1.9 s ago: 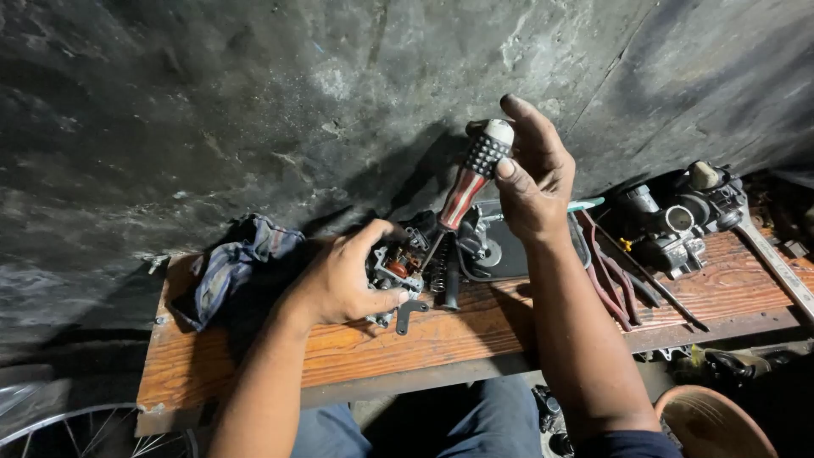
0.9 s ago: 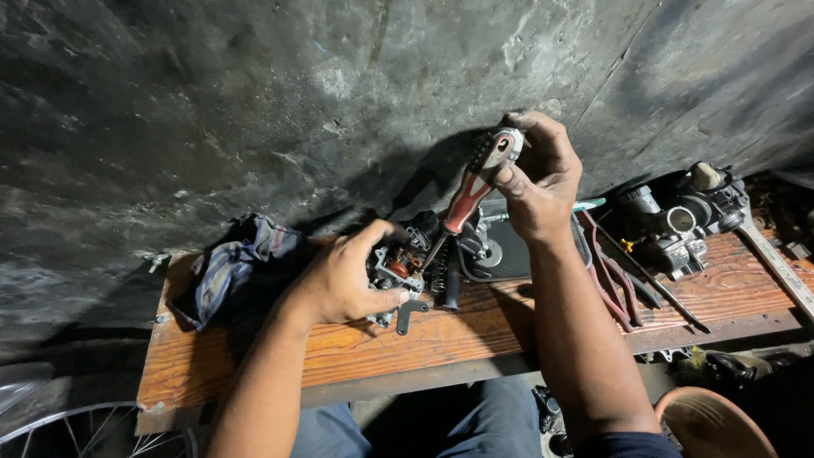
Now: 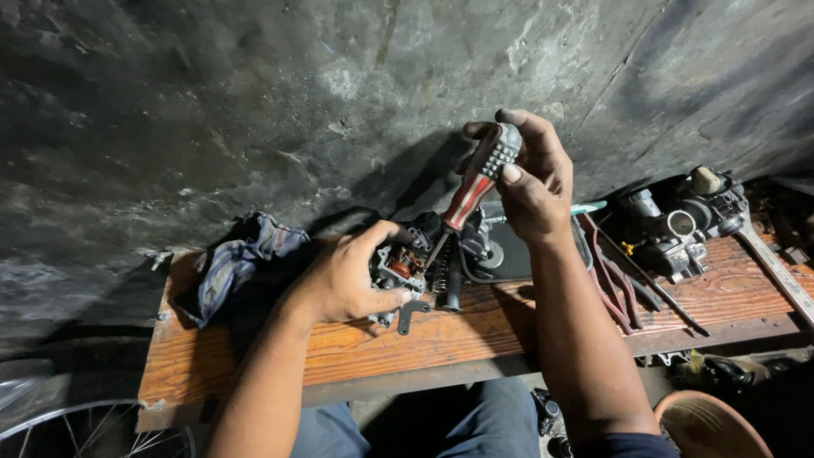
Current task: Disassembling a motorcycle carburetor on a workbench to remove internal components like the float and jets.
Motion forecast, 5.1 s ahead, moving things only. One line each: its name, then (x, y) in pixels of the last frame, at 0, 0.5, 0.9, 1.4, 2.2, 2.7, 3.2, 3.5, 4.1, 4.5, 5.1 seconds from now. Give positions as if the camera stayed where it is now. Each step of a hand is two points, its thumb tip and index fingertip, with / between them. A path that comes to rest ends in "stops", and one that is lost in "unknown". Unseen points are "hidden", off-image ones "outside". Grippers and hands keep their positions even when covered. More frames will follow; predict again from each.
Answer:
screwdriver with stars-and-stripes handle: (466, 202) (465, 199) (465, 200) (462, 199) (474, 200) (468, 206) (473, 203) (482, 200) (494, 203) (491, 273) (490, 274)
left hand: (407, 295)/(406, 237) (409, 295)/(406, 236) (409, 295)/(404, 236) (408, 294)/(407, 237) (403, 295)/(404, 244) (405, 295)/(408, 244) (406, 294)/(407, 245) (409, 295)/(407, 244) (407, 296)/(405, 242) (405, 299)/(400, 237) (416, 318)/(406, 233)
right hand: (508, 168)/(507, 111) (510, 160)/(516, 110) (499, 165)/(511, 114) (492, 166)/(512, 112) (494, 166)/(500, 121) (475, 175)/(484, 138) (482, 170)/(496, 132) (490, 168)/(503, 129) (504, 164)/(504, 131) (425, 213)/(418, 218) (431, 242)/(425, 237)

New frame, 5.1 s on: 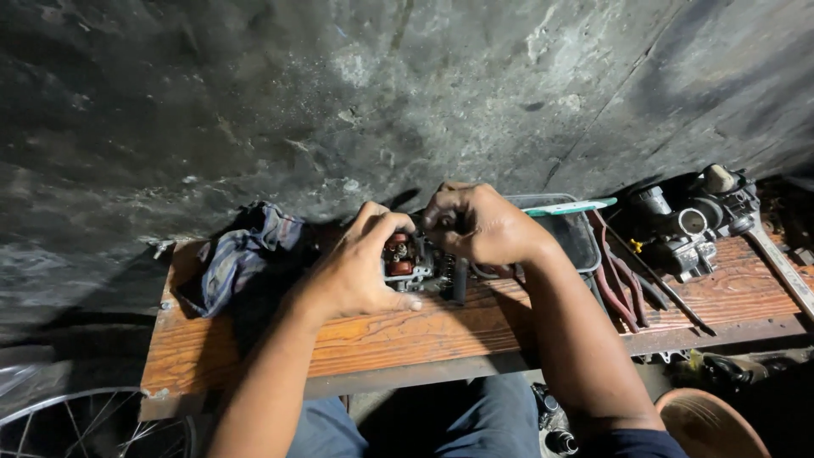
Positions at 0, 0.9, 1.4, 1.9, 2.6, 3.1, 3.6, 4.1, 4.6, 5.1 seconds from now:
screwdriver with stars-and-stripes handle: (497, 270) (505, 270) (501, 270) (498, 268) (499, 268) (502, 275) (504, 271) (533, 264) (542, 265) hidden
reddish-brown carburetor float: (401, 254) (404, 250) (404, 250) (404, 250) (405, 248) (403, 242) (418, 236) (433, 233) stops
left hand: (422, 313)/(412, 227) (401, 272)/(397, 237) (401, 270)/(398, 237) (401, 267)/(399, 235) (410, 267)/(401, 225) (415, 263)/(393, 213) (428, 265)/(400, 196) (432, 258)/(414, 206) (430, 256)/(419, 213) (432, 249)/(429, 220)
right hand: (437, 237)/(432, 231) (426, 252)/(425, 243) (428, 251)/(429, 241) (429, 248)/(428, 242) (431, 243)/(423, 237) (418, 253)/(415, 231) (427, 240)/(430, 216) (451, 241)/(450, 218) (459, 233)/(450, 227) (449, 246)/(445, 238)

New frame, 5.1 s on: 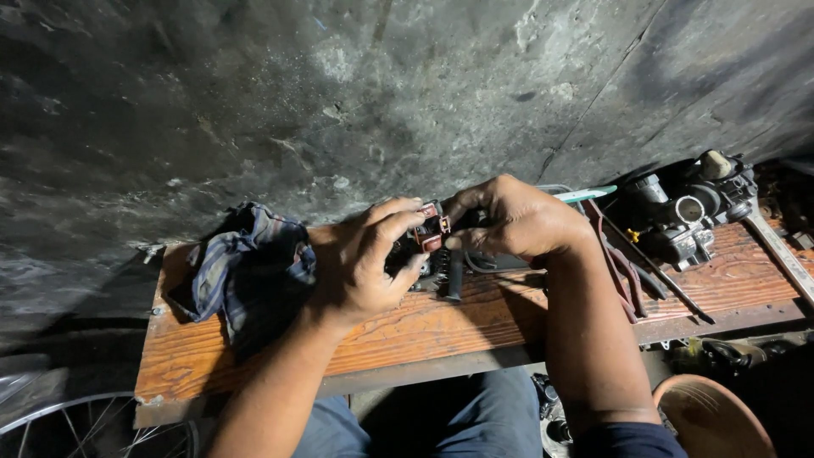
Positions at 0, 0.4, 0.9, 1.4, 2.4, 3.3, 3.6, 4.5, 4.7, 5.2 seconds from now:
reddish-brown carburetor float: (431, 229) (430, 231) (433, 228) (439, 231) (439, 234) (455, 235) (462, 235) (454, 238) stops
left hand: (425, 247)/(421, 217) (425, 242)/(429, 221) (427, 241)/(427, 220) (437, 245)/(432, 221) (439, 260)/(414, 210) (428, 245)/(419, 209) (426, 244)/(420, 213) (422, 242)/(417, 213) (421, 243)/(419, 214) (415, 261)/(406, 206)
right hand: (443, 242)/(439, 235) (452, 239)/(449, 237) (448, 257)/(447, 249) (456, 261)/(465, 247) (452, 236)/(449, 221) (475, 221)/(475, 215) (480, 221)/(480, 216) (462, 225)/(458, 208) (461, 222)/(455, 206) (462, 230)/(457, 221)

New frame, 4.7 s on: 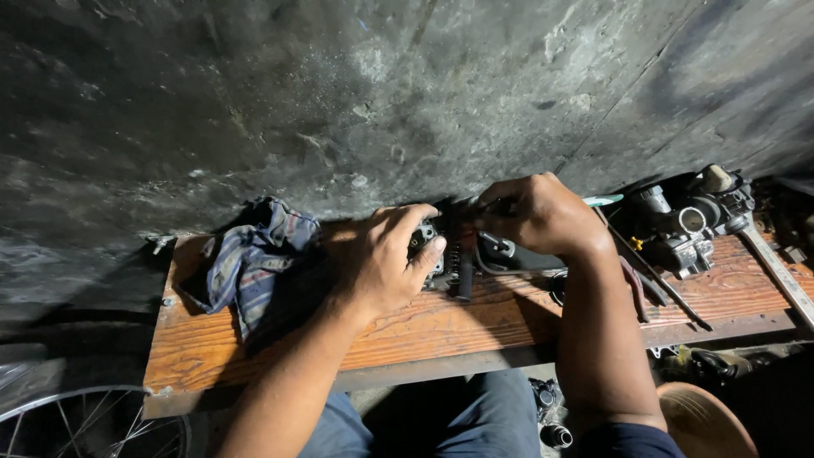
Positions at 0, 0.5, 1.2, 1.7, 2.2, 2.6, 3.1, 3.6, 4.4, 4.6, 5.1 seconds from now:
screwdriver with stars-and-stripes handle: hidden hidden (549, 256) (516, 245) (511, 261) (507, 263) (501, 265) stops
silver carburetor body with bracket: (422, 246) (416, 254) (411, 254) (411, 247) (414, 243) (416, 244) (414, 247) (419, 234) stops
left hand: (441, 241)/(437, 213) (436, 258)/(425, 205) (407, 309)/(411, 214) (404, 281)/(401, 209) (395, 234)/(377, 213) (399, 201)/(408, 220) (359, 188)/(380, 198) (379, 184)/(416, 244) (376, 187)/(416, 253) (383, 183)/(416, 249) (388, 188)/(408, 243)
right hand: (477, 223)/(471, 207) (477, 230)/(471, 222) (518, 186)/(513, 177) (491, 190)/(487, 195) (459, 217)/(454, 206) (448, 271)/(430, 201) (448, 215)/(445, 213) (456, 189)/(453, 208) (457, 184)/(452, 207) (460, 189)/(450, 209) (457, 195)/(452, 203)

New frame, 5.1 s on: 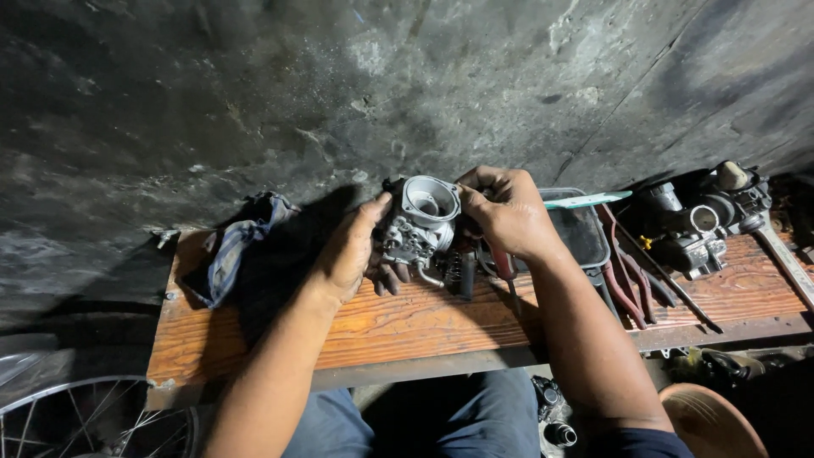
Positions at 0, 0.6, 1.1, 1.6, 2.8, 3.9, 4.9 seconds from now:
silver carburetor body with bracket: (420, 226) (416, 223) (411, 224) (415, 221) (404, 215) (417, 215) (420, 218)
left hand: (388, 185)/(409, 241) (378, 173)/(409, 228) (378, 177)/(408, 229) (377, 175)/(404, 227) (366, 169)/(398, 223) (391, 193)/(404, 221) (399, 192)/(396, 228)
right hand: (460, 192)/(454, 200) (465, 185)/(461, 188) (472, 185)/(470, 193) (457, 190)/(455, 206) (459, 192)/(456, 200) (455, 191)/(446, 177) (451, 185)/(443, 200)

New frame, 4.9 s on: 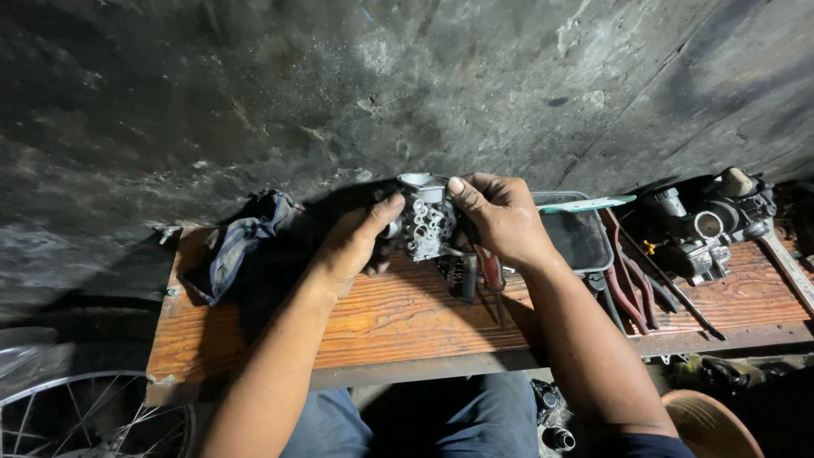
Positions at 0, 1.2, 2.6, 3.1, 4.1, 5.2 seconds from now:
screwdriver with stars-and-stripes handle: (490, 266) hidden (539, 317) stops
silver carburetor body with bracket: (422, 220) (399, 233) (413, 250) (409, 247) (414, 248) (413, 253)
left hand: (402, 193)/(399, 230) (390, 205)/(393, 211) (405, 221)/(380, 252) (403, 220)/(366, 245) (408, 219)/(382, 249) (420, 238)/(399, 239)
right hand: (454, 187)/(446, 202) (448, 243)/(448, 257) (444, 334)/(456, 334) (442, 355)/(451, 347) (477, 318)/(484, 314) (453, 325)/(459, 311)

